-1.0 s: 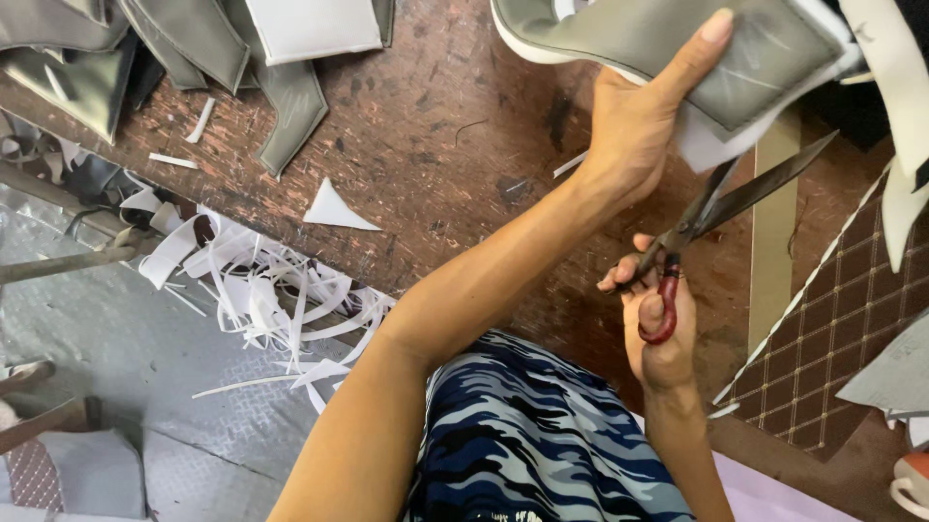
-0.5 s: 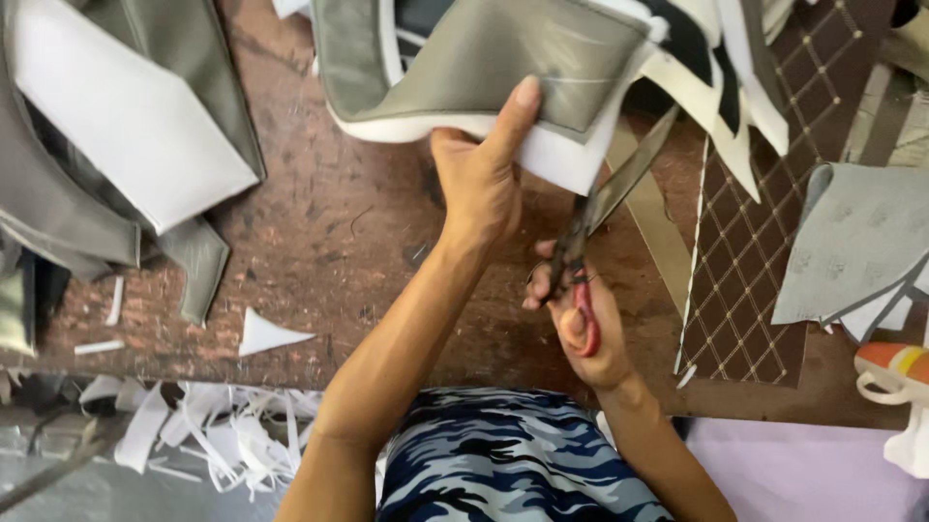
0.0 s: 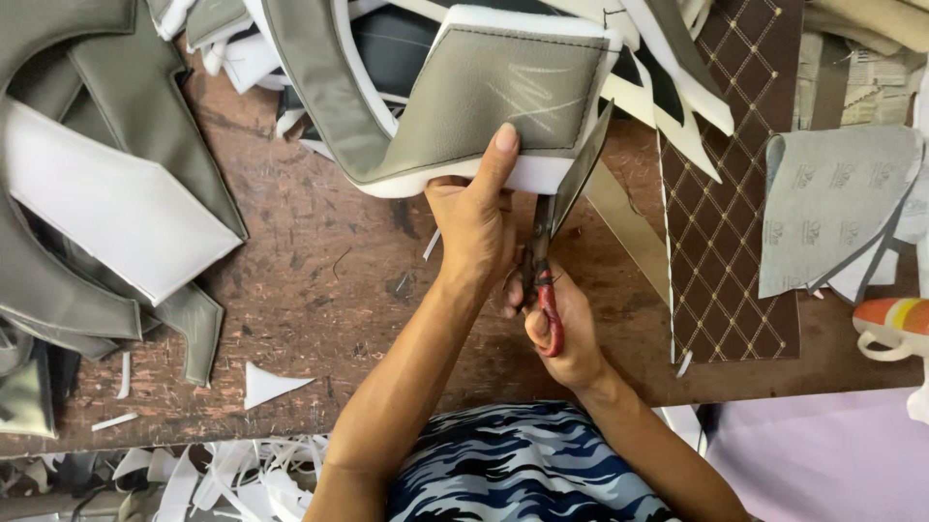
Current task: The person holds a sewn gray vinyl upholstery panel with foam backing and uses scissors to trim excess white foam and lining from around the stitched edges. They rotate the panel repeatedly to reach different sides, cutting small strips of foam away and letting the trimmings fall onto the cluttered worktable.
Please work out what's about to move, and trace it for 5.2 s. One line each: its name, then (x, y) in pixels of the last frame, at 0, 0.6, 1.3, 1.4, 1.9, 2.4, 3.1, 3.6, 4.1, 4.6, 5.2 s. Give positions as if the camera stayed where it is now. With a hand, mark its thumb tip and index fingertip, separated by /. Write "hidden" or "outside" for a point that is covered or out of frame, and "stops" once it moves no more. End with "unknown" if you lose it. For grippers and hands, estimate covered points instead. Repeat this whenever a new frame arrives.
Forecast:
gray vinyl panel with white foam backing: (436, 123) (442, 127) (447, 151) (445, 156) (443, 174) (405, 185) (414, 202) (412, 201) (421, 212) (420, 229) (413, 240)
large red-handled scissors: (544, 232) (556, 238) (564, 234) (568, 234) (573, 230) (558, 311) (559, 324) (558, 323) (555, 326) (553, 327) (548, 334)
left hand: (506, 138)/(487, 110) (515, 143)/(495, 115) (523, 164)/(520, 160) (522, 171)/(521, 167) (517, 195)/(509, 173) (448, 244)/(443, 206) (460, 266)/(455, 226) (458, 262)/(451, 220) (471, 285)/(466, 242) (481, 310)/(479, 272) (444, 271)/(430, 236)
right hand: (533, 315)/(516, 271) (557, 331)/(524, 263) (541, 307)/(528, 251) (555, 307)/(536, 262) (554, 306)/(538, 266) (615, 381)/(550, 345) (605, 385)/(550, 352) (606, 390)/(553, 357) (605, 387)/(547, 357) (596, 379)/(543, 358) (585, 396)/(541, 375)

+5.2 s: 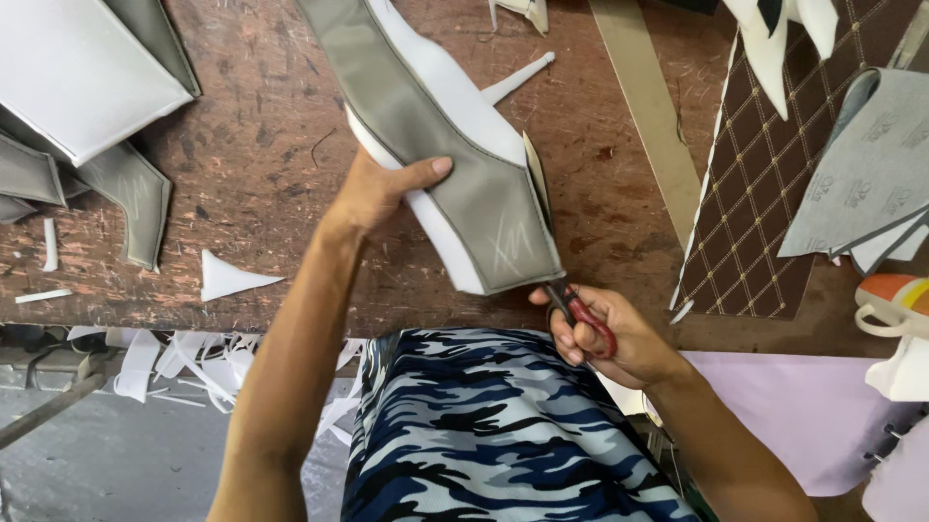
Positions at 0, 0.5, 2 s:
gray vinyl panel with white foam backing: (414, 123) (420, 132) (456, 140)
left hand: (447, 169)/(433, 123) (446, 192)/(449, 127) (432, 158)/(448, 109)

